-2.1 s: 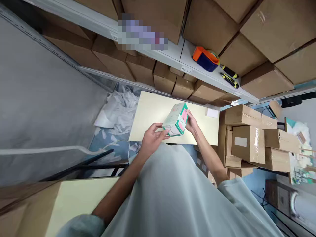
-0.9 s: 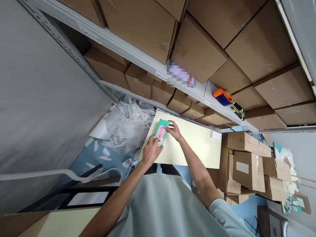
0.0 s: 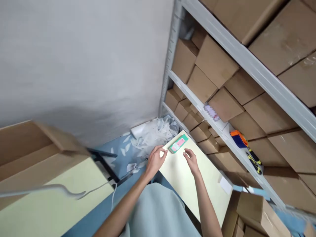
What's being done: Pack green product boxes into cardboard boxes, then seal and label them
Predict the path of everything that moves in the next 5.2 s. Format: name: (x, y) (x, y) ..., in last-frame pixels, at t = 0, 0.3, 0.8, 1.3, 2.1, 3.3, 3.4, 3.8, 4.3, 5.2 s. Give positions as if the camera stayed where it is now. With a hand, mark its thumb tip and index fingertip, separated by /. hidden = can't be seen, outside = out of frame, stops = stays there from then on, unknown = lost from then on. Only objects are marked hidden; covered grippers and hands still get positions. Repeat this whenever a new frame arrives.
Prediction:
long brown cardboard box: hidden hidden hidden hidden hidden (162, 199) (182, 179) (202, 173) stops
left hand: (166, 151)/(165, 153) (128, 186)/(132, 181) outside unknown
right hand: (183, 153)/(185, 150) (159, 179)/(159, 172) outside unknown

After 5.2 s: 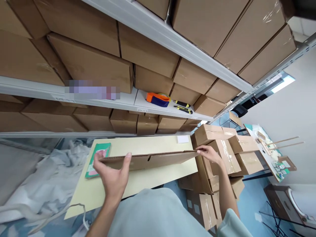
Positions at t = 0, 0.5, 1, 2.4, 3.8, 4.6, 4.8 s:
long brown cardboard box: (150, 160) (159, 161) (165, 158) (158, 155) (163, 153) stops
right hand: (198, 151)/(196, 150) (196, 154)/(193, 153) (194, 152)/(201, 155) (184, 156)/(184, 150) (185, 145)/(185, 148) (185, 151)/(184, 143) (186, 151)/(185, 142)

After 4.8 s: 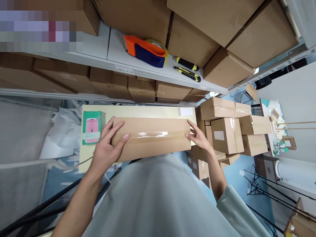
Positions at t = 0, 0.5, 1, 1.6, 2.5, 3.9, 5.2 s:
left hand: (129, 133)/(125, 123) (129, 136)/(125, 126) (129, 136)/(122, 126) (125, 137)/(112, 122) (133, 137)/(118, 119) (141, 135)/(128, 119) (145, 133)/(134, 117)
right hand: (186, 135)/(186, 120) (186, 134)/(185, 120) (150, 138)/(150, 139) stops

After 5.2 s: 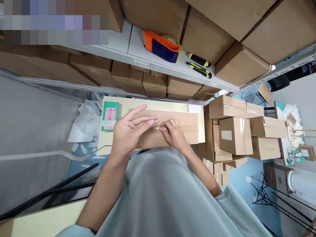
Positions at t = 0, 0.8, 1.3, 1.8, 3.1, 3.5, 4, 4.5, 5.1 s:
orange and blue tape dispenser: (162, 47) (162, 47) (162, 47) (162, 47) (162, 47) (155, 44) (156, 48) (154, 100) (138, 121)
left hand: (156, 120)/(147, 106) (156, 120)/(146, 106) (155, 120)/(150, 111) (143, 117)/(139, 103) (147, 101)/(150, 93) (153, 75)/(156, 64) (122, 95)/(126, 83) (113, 135)/(117, 128) outside
right hand: (159, 128)/(159, 128) (160, 128)/(160, 128) (160, 128)/(159, 128) (160, 128)/(159, 128) (187, 91)/(194, 75) (161, 51)/(161, 42) (155, 57)/(155, 54) (130, 128)/(137, 110) (117, 148)/(124, 138)

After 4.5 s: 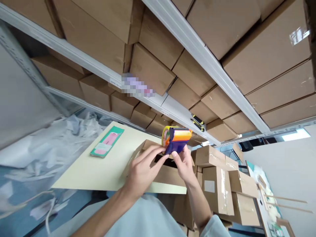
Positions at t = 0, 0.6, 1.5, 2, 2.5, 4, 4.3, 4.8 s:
orange and blue tape dispenser: (176, 140) (159, 151) (147, 198) (184, 163) (178, 162) (192, 158) (185, 160) (181, 166)
left hand: (165, 154)/(167, 151) (121, 156)/(128, 144) (99, 179)/(102, 182) (118, 152)/(112, 154) (115, 156)/(112, 158) (132, 150)/(127, 158) (129, 149)/(125, 156) (130, 153)/(125, 158)
right hand: (173, 152)/(172, 144) (152, 166)/(155, 161) (144, 218)/(155, 209) (183, 168)/(187, 170) (178, 164)/(182, 167) (191, 160)/(194, 163) (184, 163)/(190, 166) (181, 169)/(184, 171)

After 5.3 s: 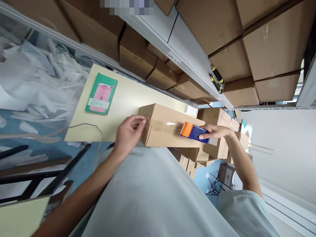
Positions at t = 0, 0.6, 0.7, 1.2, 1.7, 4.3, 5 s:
long brown cardboard box: (170, 127) (175, 126) (175, 127) (177, 128) (176, 128) hidden hidden
orange and blue tape dispenser: (195, 132) (197, 133) (198, 135) (205, 138) (220, 141) (215, 140) (206, 140)
left hand: (147, 120)/(143, 117) (164, 132)/(151, 111) (163, 132)/(151, 111) (164, 133)/(153, 113) (167, 135)/(150, 112) unknown
right hand: (200, 141)/(202, 139) (201, 141)/(202, 141) (203, 143)/(204, 144) (211, 146)/(211, 148) (226, 147)/(224, 149) (222, 145)/(214, 145) (208, 144)/(210, 146)

